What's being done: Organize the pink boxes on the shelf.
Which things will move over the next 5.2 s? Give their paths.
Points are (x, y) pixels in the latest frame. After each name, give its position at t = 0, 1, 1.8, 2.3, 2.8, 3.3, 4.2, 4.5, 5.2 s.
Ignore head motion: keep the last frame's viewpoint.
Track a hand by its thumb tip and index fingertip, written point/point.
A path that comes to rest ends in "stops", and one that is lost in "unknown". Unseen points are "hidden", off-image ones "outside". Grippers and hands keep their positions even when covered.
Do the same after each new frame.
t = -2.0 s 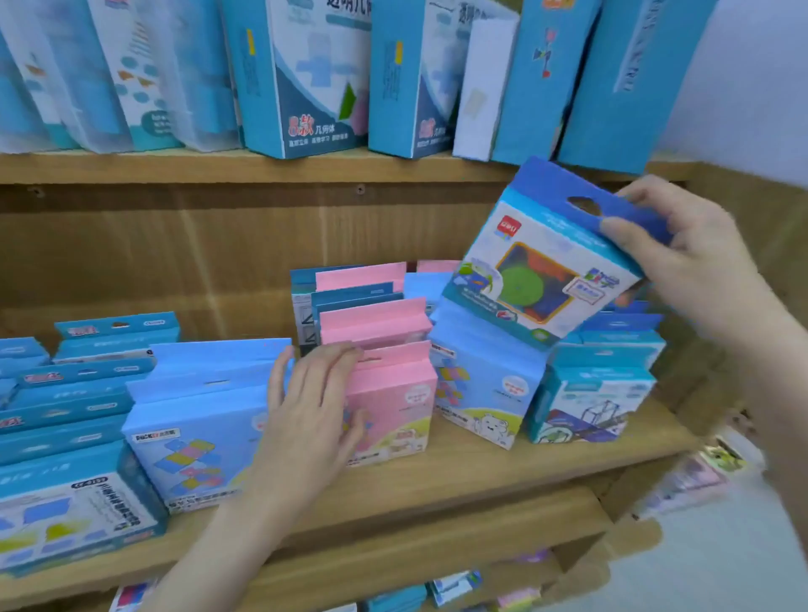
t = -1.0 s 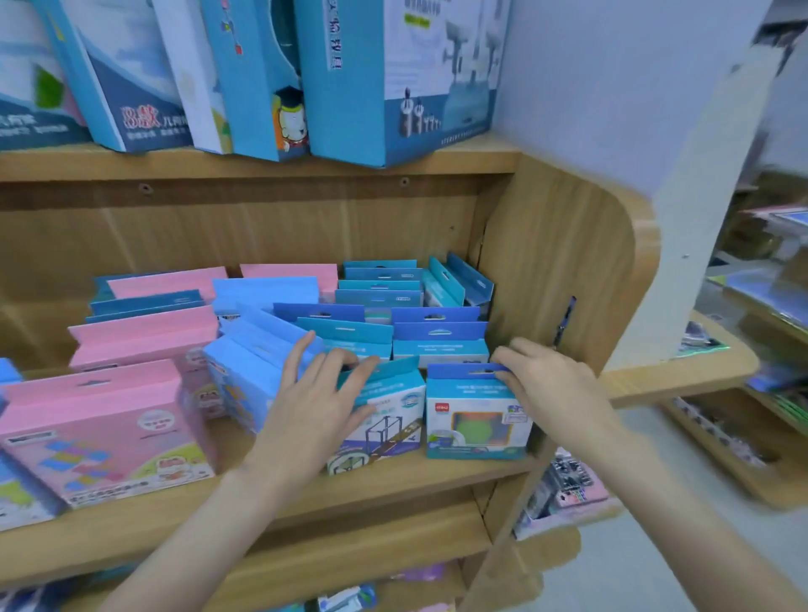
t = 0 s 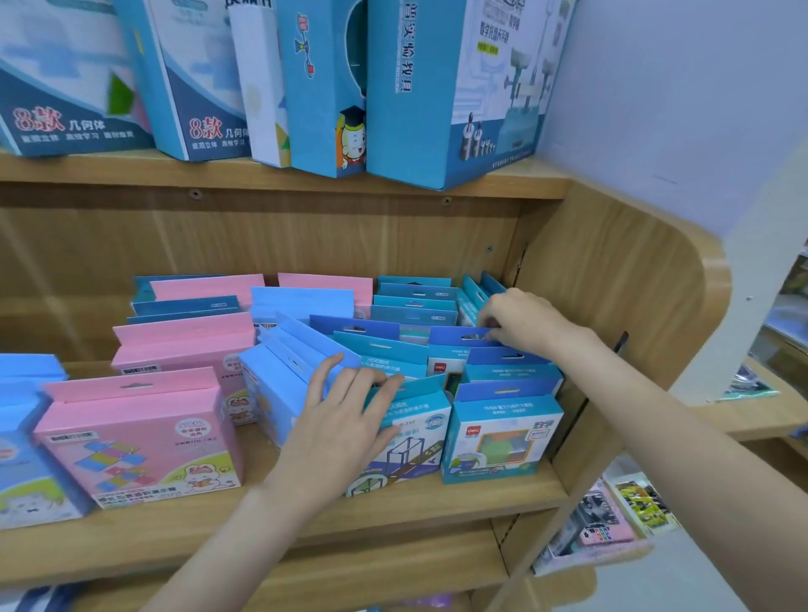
teal Deli window box with dark blue tab: (501, 433) (513, 420) stops
teal Deli window box with dark blue tab: (355, 327) (355, 327) (355, 327) (355, 327) (355, 327) (350, 352) (537, 269) (530, 428) (540, 428)
teal Deli window box with dark blue tab: (510, 366) (494, 359) (525, 362) stops
teal Deli window box with dark blue tab: (462, 346) (501, 332) stops
teal and white cube-frame box: (404, 438) (403, 437) (419, 457) (415, 443) (412, 445) (416, 425) stops
teal and white cube-frame box: (383, 352) (383, 352) (383, 352) (387, 361) (410, 360) (410, 360) (410, 360) (410, 360) hidden
pair of light blue puzzle boxes: (280, 379) (280, 379) (313, 414) (315, 423) (314, 426) (313, 428) (317, 412) (318, 414) (311, 407)
left hand: (388, 428)/(386, 376) (394, 415)/(393, 365) (274, 435)/(315, 344) (284, 436)/(323, 354) (283, 435)/(317, 354) (288, 435)/(319, 355) (308, 421)/(328, 333) (312, 423)/(328, 337) (290, 396)/(303, 329)
right hand: (486, 334)/(481, 334) (514, 367)/(497, 351) (441, 474)/(433, 419) (416, 334)/(406, 334) (408, 400)/(407, 393) (372, 333)/(378, 322) (612, 215)/(605, 205) (550, 382)/(553, 379) (347, 417)/(351, 333)

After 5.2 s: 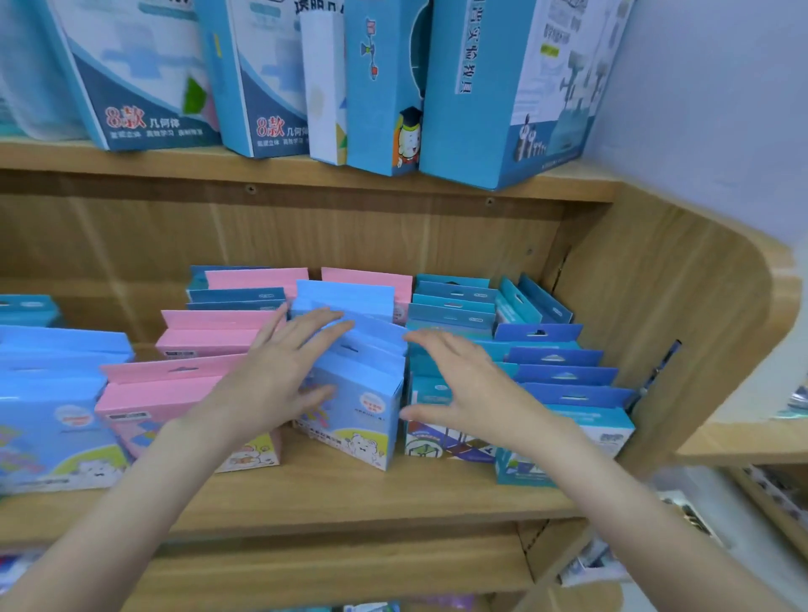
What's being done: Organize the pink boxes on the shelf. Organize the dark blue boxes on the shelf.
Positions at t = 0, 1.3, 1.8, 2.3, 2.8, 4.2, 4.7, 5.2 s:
pair of light blue puzzle boxes: (353, 397) (303, 391) stops
dark blue holographic box with diagrams: (235, 304) (235, 304) (210, 258) (186, 243) (285, 234) (328, 436) (142, 459) (177, 456)
left hand: (337, 385)/(350, 322) (126, 392)/(139, 339) (151, 404)/(157, 359) outside/(14, 314) (66, 395)/(100, 366) (153, 461)/(149, 397) outside (40, 436)/(58, 388)
right hand: (392, 408)/(398, 328) (256, 296)/(250, 282) (234, 215)/(233, 213) (215, 207)/(216, 205) (336, 222)/(345, 219) (337, 390)/(338, 389) (135, 420)/(143, 419) (169, 422)/(182, 399)

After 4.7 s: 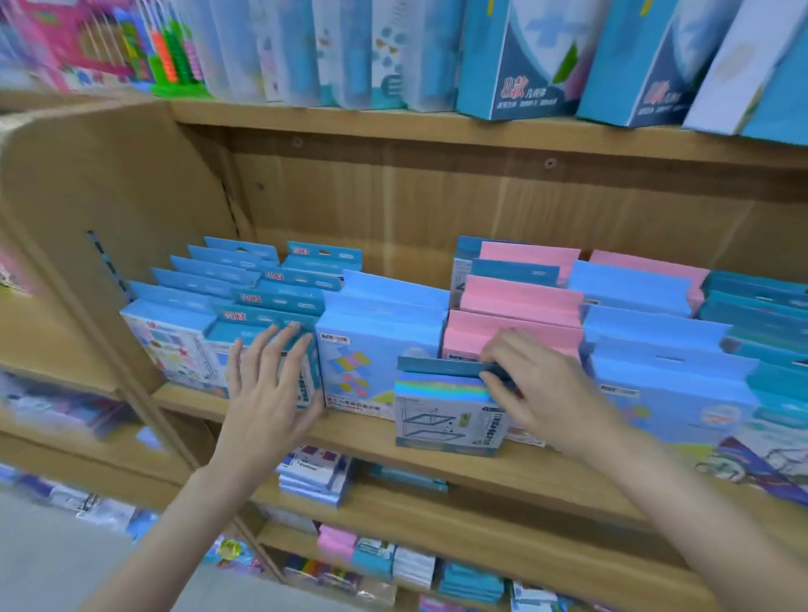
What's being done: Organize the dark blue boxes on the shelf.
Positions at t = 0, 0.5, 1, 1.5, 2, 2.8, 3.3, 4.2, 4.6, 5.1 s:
pair of light blue puzzle boxes: (376, 351) (376, 351) (376, 351) (376, 351) (376, 351) (376, 351) (376, 351) (345, 165) (725, 303) (708, 464)
dark blue holographic box with diagrams: (452, 406) (480, 408) stops
dark blue holographic box with diagrams: (466, 261) (466, 261) (466, 261) (466, 261) (468, 271) (424, 269) (408, 283) stops
pink puzzle box: (530, 255) (530, 255) (530, 255) (530, 255) (513, 258) (528, 256) stops
left hand: (319, 385)/(301, 340) (411, 370)/(420, 332) (437, 274)/(442, 272) (432, 267)/(438, 270) (457, 263)/(478, 238) (410, 230)/(406, 233) (379, 357)/(421, 290) (345, 207)/(354, 65) (626, 337)/(701, 101) (639, 477)/(671, 383)
right hand: (483, 373)/(484, 373) (526, 381)/(529, 362) (537, 252)/(534, 242) (525, 250)/(521, 246) (541, 241)/(530, 244) (516, 304)/(521, 278) (551, 327)/(548, 309) (488, 367)/(533, 283) (675, 436)/(709, 267) (674, 505)/(746, 423)

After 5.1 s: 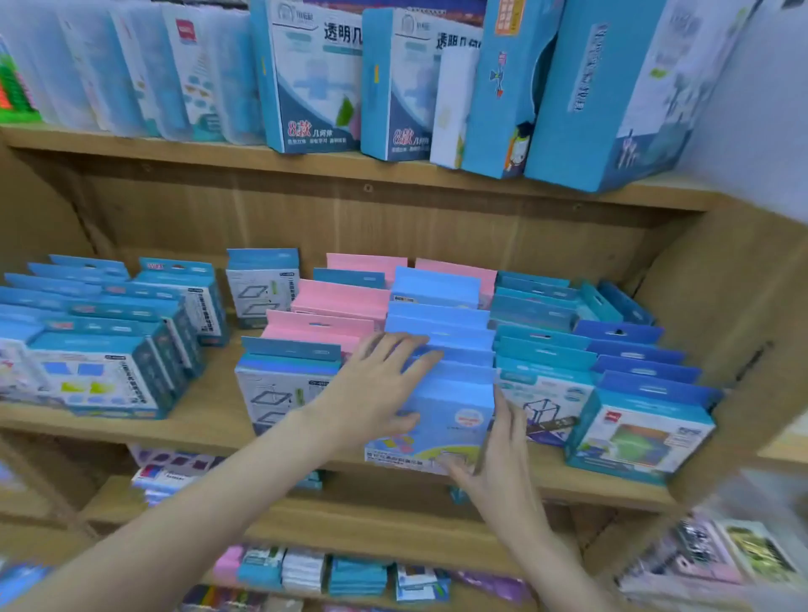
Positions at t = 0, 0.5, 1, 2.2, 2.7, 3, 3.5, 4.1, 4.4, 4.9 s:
dark blue holographic box with diagrams: (280, 385) (280, 385) (280, 385) (199, 353) (210, 352) (214, 353) (214, 353) (202, 357) (202, 350) (202, 350)
dark blue holographic box with diagrams: (263, 286) (263, 286) (263, 286) (243, 278) (231, 283) (223, 286) (239, 289) (202, 279) (202, 279) (210, 296)
left hand: (405, 431)/(427, 355) (399, 429)/(402, 345) (395, 422)/(398, 338) (221, 261)/(239, 239) (230, 264)/(232, 259) (229, 267)/(223, 262) (248, 274)/(242, 270) (179, 289)/(188, 290) (159, 292)/(192, 283) (174, 309)/(184, 303)
right hand: (437, 452)/(486, 382) (447, 438)/(504, 364) (449, 420)/(467, 346) (211, 343)/(208, 289) (225, 345)/(229, 301) (329, 264)/(336, 251) (205, 307)/(227, 279) (206, 351)/(220, 315) (255, 270)/(264, 246) (240, 279)/(238, 281)

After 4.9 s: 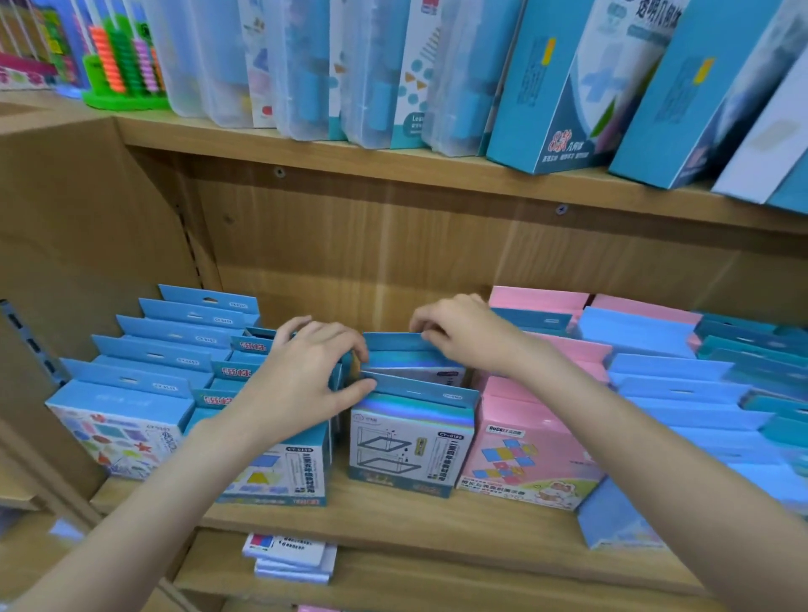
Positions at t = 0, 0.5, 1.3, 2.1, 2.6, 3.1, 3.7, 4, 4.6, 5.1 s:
dark blue holographic box with diagrams: (533, 322) (509, 309) (419, 314) stops
pink puzzle box: (646, 310) (646, 310) (646, 310) (646, 310) (634, 310) (619, 299) (593, 287) (521, 306) (511, 305) (511, 305)
pink puzzle box: (539, 300) (539, 300) (539, 300) (539, 300) (539, 300) (539, 300) (557, 325) (584, 361) stops
dark blue holographic box with diagrams: (786, 386) (786, 386) (786, 386) (786, 386) (786, 386) (786, 386) (786, 386) (786, 386) (786, 386) (762, 373)
left hand: (379, 381)/(368, 363) (396, 392)/(383, 358) (415, 376)/(401, 331) (654, 394)/(577, 342) (641, 391)/(574, 346) (624, 336)/(564, 302) (518, 297)/(531, 301) (518, 311)/(520, 299) (628, 373)/(595, 349) outside/(743, 371)
right hand: (419, 326)/(407, 325) (520, 282)/(516, 281) (538, 285)/(528, 277) (676, 327)/(669, 322) (683, 306)/(664, 309) (675, 272)/(654, 267) (649, 262)/(626, 262) (568, 294)/(541, 289) outside outside/(792, 350)

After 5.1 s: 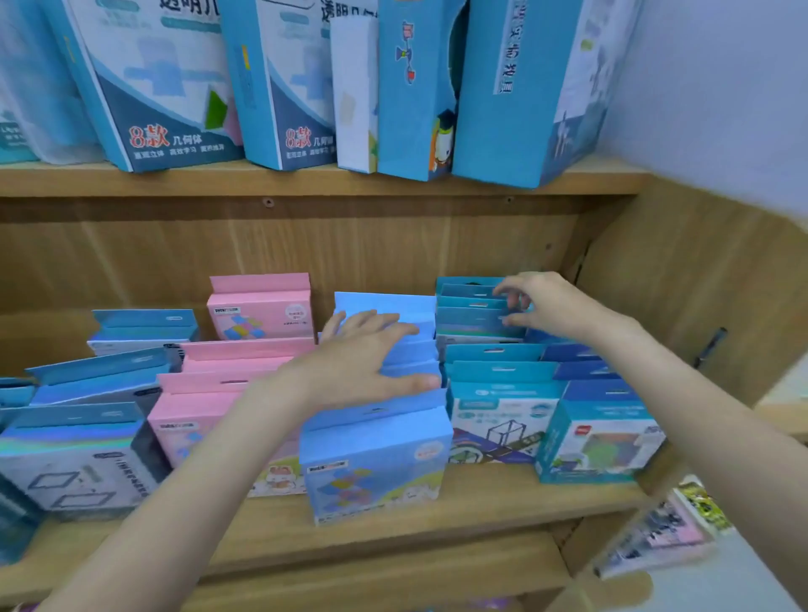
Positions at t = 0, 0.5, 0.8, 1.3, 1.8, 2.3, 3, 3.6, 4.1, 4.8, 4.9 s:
dark blue holographic box with diagrams: (480, 323) (499, 295) (522, 281) (567, 285) (179, 437) (70, 485) stops
teal and white cube-frame box: (472, 303) (472, 303) (472, 303) (472, 303) (472, 303) (472, 303) (472, 303) (479, 317) (476, 322) (489, 330) (489, 330)
left hand: (436, 382)/(421, 326) (450, 427)/(429, 340) (488, 434)/(450, 338) (383, 352)/(382, 345) outside outside (290, 383)/(294, 325) (408, 353)/(393, 336) (407, 349)/(392, 336) (442, 338)/(423, 307) (441, 336)/(424, 307)
right hand: (500, 322)/(493, 298) (527, 257)/(523, 259) (558, 251)/(555, 255) (640, 251)/(623, 246) (204, 355)/(209, 357) (86, 431)/(103, 413) (485, 311)/(496, 289) (495, 283)/(493, 285) (489, 302)/(486, 306) (496, 280)/(496, 287) (509, 256)/(508, 260)

